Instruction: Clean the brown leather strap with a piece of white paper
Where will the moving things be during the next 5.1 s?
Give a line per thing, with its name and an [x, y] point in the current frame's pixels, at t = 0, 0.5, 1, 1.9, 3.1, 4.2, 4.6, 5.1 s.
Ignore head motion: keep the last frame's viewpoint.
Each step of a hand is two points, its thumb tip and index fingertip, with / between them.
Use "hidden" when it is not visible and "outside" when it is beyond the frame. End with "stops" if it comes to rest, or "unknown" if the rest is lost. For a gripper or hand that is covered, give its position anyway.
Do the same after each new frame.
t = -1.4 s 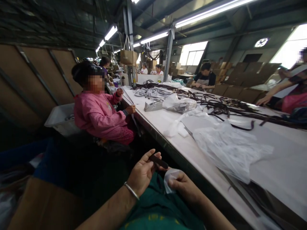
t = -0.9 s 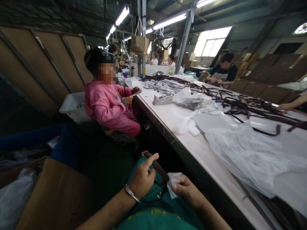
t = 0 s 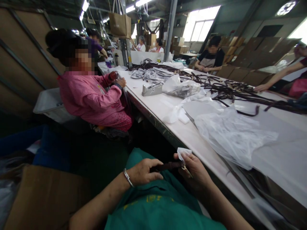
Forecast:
brown leather strap with gold buckle: [166, 166] [174, 167] [183, 161] [187, 158] [177, 156] [176, 155] [178, 155] [180, 160]
white paper sleeve: [184, 154] [197, 149] [202, 136] [213, 132] [178, 145] [174, 145] [182, 141] [180, 142]
left hand: [163, 179]/[164, 171] [168, 171]/[165, 180] [181, 165]/[182, 161] [181, 163]/[181, 162] [178, 159]/[177, 166] [177, 160]/[172, 169] [175, 160]/[170, 170] [177, 166]/[170, 176]
right hand: [181, 152]/[176, 157] [194, 145]/[193, 145] [200, 133]/[197, 142] [214, 129]/[210, 135] [177, 144]/[175, 145] [174, 144]/[171, 155] [180, 141]/[178, 145] [182, 140]/[181, 147]

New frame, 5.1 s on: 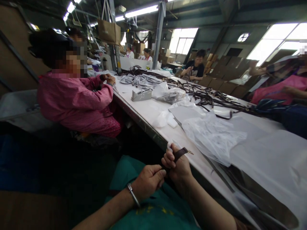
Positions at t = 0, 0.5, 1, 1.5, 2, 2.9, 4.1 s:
brown leather strap with gold buckle: [170, 164] [165, 163] [164, 166] [163, 167] [161, 168] [168, 168] [163, 170]
left hand: [168, 170]/[161, 181] [170, 169]/[167, 166] [170, 172]/[167, 167] [167, 172]/[166, 171] [166, 176]/[165, 175] [167, 170]/[164, 180] [162, 180]/[160, 182]

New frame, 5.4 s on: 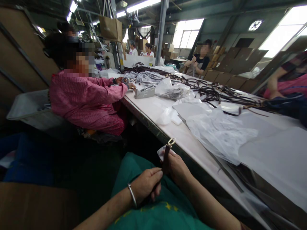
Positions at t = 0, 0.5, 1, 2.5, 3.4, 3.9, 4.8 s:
brown leather strap with gold buckle: [166, 162] [146, 172] [154, 171] [155, 171] [155, 172] [154, 168] [151, 180]
white paper sleeve: [162, 153] [168, 154] [168, 153] [172, 153] [160, 164] [157, 161] [162, 167]
left hand: [165, 170]/[166, 178] [150, 164]/[154, 164] [156, 176]/[156, 163] [153, 180]/[152, 181] [156, 173]/[156, 170] [157, 172]/[158, 166] [148, 186]/[145, 195]
right hand: [162, 152]/[162, 156] [168, 151]/[168, 154] [169, 150]/[167, 152] [166, 153]/[166, 159] [158, 166]/[161, 177] [159, 167]/[160, 165] [162, 165]/[162, 169]

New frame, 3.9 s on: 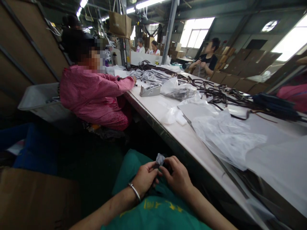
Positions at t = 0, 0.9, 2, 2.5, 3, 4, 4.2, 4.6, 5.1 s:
brown leather strap with gold buckle: [157, 167] [154, 178] [158, 170] [157, 173] [150, 160] [154, 147] [163, 149] [158, 148] [156, 148]
white paper sleeve: [160, 160] [165, 166] [160, 150] [159, 171] [171, 165] [170, 160] [167, 160] [169, 161] [178, 161]
left hand: [160, 170]/[161, 165] [150, 184]/[147, 193] [157, 173]/[154, 180] [158, 176]/[155, 184] [137, 162]/[139, 155] [143, 148]/[146, 144] [165, 152]/[166, 150] [151, 149]/[153, 145] [134, 147]/[137, 143]
right hand: [162, 166]/[164, 164] [165, 165]/[165, 168] [161, 172]/[161, 176] [159, 175]/[161, 182] [177, 161]/[177, 164] [173, 152]/[174, 157] [167, 146]/[168, 151] [172, 148]/[172, 153] [188, 150]/[188, 156]

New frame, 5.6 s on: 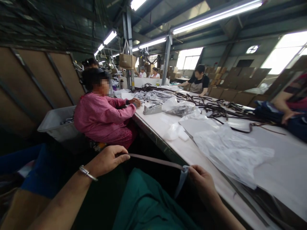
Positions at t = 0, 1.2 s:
brown leather strap with gold buckle: [154, 160] [179, 124]
white paper sleeve: [182, 180] [179, 159]
left hand: [130, 156]/[128, 157] [173, 135]/[173, 118]
right hand: [188, 166]/[189, 173] [181, 131]/[181, 135]

